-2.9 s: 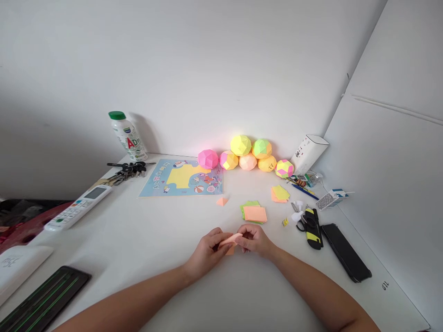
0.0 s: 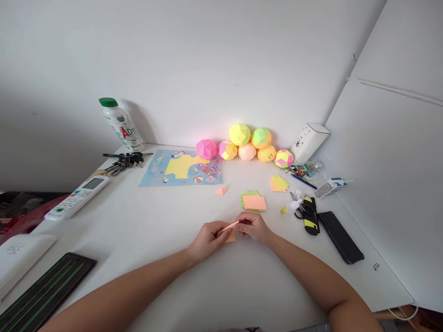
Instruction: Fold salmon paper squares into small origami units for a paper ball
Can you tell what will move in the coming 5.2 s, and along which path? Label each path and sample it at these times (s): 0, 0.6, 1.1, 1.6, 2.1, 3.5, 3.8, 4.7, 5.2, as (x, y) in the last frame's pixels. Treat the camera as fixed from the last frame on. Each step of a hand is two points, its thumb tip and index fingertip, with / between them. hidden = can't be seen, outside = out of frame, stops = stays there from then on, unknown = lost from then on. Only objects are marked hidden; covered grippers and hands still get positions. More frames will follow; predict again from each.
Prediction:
left hand: (232, 228)/(230, 240) (233, 229)/(237, 236) (231, 229)/(237, 234) (230, 229)/(237, 234) (231, 230)/(233, 239) (230, 225)/(230, 228) (232, 229)/(234, 229) (231, 225)/(231, 230) (230, 226)/(231, 232)

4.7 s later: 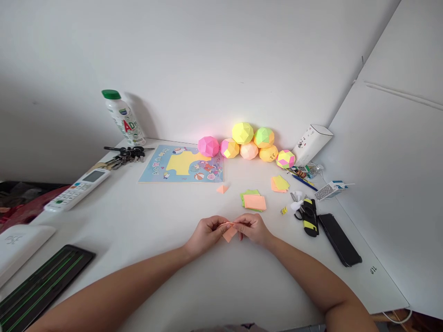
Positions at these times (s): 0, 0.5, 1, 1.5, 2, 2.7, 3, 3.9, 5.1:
left hand: (231, 224)/(231, 229) (230, 224)/(230, 231) (230, 223)/(225, 230) (229, 225)/(225, 229) (225, 223)/(223, 227) (228, 223)/(223, 229) (230, 225)/(226, 230) (230, 225)/(227, 232) (228, 230)/(223, 235)

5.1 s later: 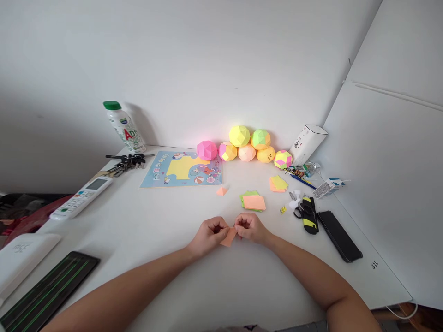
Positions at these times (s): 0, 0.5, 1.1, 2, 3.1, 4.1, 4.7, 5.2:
salmon paper square: (229, 236) (228, 234) (230, 230) (232, 232) (233, 231) (231, 224) stops
left hand: (228, 231)/(224, 236) (228, 227)/(225, 232) (226, 222)/(222, 229) (229, 224)/(232, 222) (230, 230)/(230, 214) (227, 230)/(232, 217) (228, 228)/(232, 218) (230, 227)/(238, 225)
right hand: (236, 230)/(238, 230) (235, 226)/(237, 227) (239, 221)/(242, 225) (238, 221)/(235, 222) (233, 229)/(240, 231) (234, 229)/(240, 230) (235, 226)/(241, 229) (238, 223)/(239, 219)

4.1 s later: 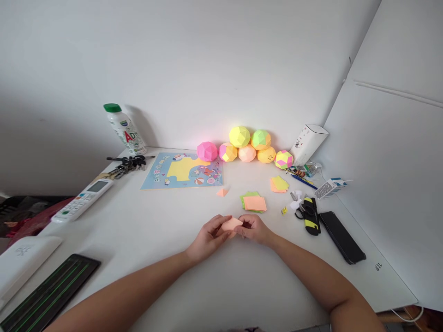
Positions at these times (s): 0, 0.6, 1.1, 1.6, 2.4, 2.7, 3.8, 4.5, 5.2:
left hand: (228, 231)/(232, 218) (229, 230)/(232, 219) (230, 229)/(238, 227) (232, 229)/(239, 233) (233, 231)/(231, 243) (232, 231)/(229, 244) (231, 231)/(231, 242) (230, 231)/(230, 241) (230, 229)/(230, 235)
right hand: (235, 230)/(241, 232) (236, 228)/(242, 231) (239, 224)/(240, 220) (239, 229)/(238, 224) (238, 231)/(236, 228) (238, 231)/(236, 227) (238, 228)/(239, 227) stops

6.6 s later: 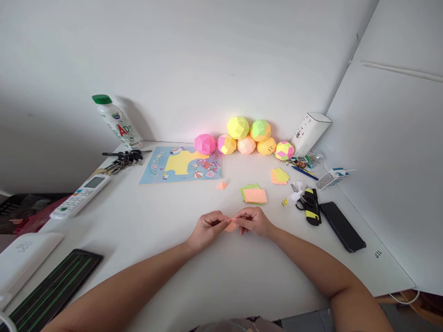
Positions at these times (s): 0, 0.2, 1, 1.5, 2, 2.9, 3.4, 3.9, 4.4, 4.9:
left hand: (230, 220)/(231, 227) (229, 220)/(231, 225) (227, 220)/(224, 225) (231, 222)/(227, 227) (227, 219)/(220, 225) (230, 216)/(235, 220) (233, 221)/(240, 217) (233, 224)/(234, 210) (229, 221)/(228, 223) (229, 224)/(235, 212)
right hand: (236, 221)/(235, 224) (236, 221)/(235, 224) (235, 222)/(236, 222) (235, 223)/(235, 224) (240, 220)/(243, 219) (238, 217)/(238, 217) (237, 219)/(236, 216) (235, 218)/(234, 214) (234, 223)/(242, 226) (236, 221)/(239, 224)

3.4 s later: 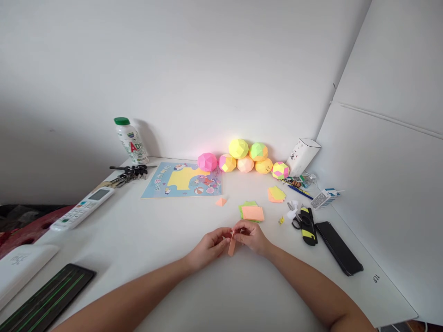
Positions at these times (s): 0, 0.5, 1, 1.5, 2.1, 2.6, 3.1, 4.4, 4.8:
left hand: (231, 238)/(237, 234) (230, 241)/(231, 227) (226, 237)/(225, 240) (226, 240)/(232, 229) (227, 239)/(232, 240) (228, 238)/(231, 244) (228, 239)/(230, 246) (229, 238)/(226, 243) (227, 236)/(225, 240)
right hand: (234, 236)/(233, 233) (232, 235)/(231, 231) (231, 240)/(239, 243) (233, 238)/(236, 242) (233, 238)/(238, 236) (234, 237)/(236, 236) (234, 237)/(236, 237) (232, 239)/(227, 237) (233, 239)/(228, 242)

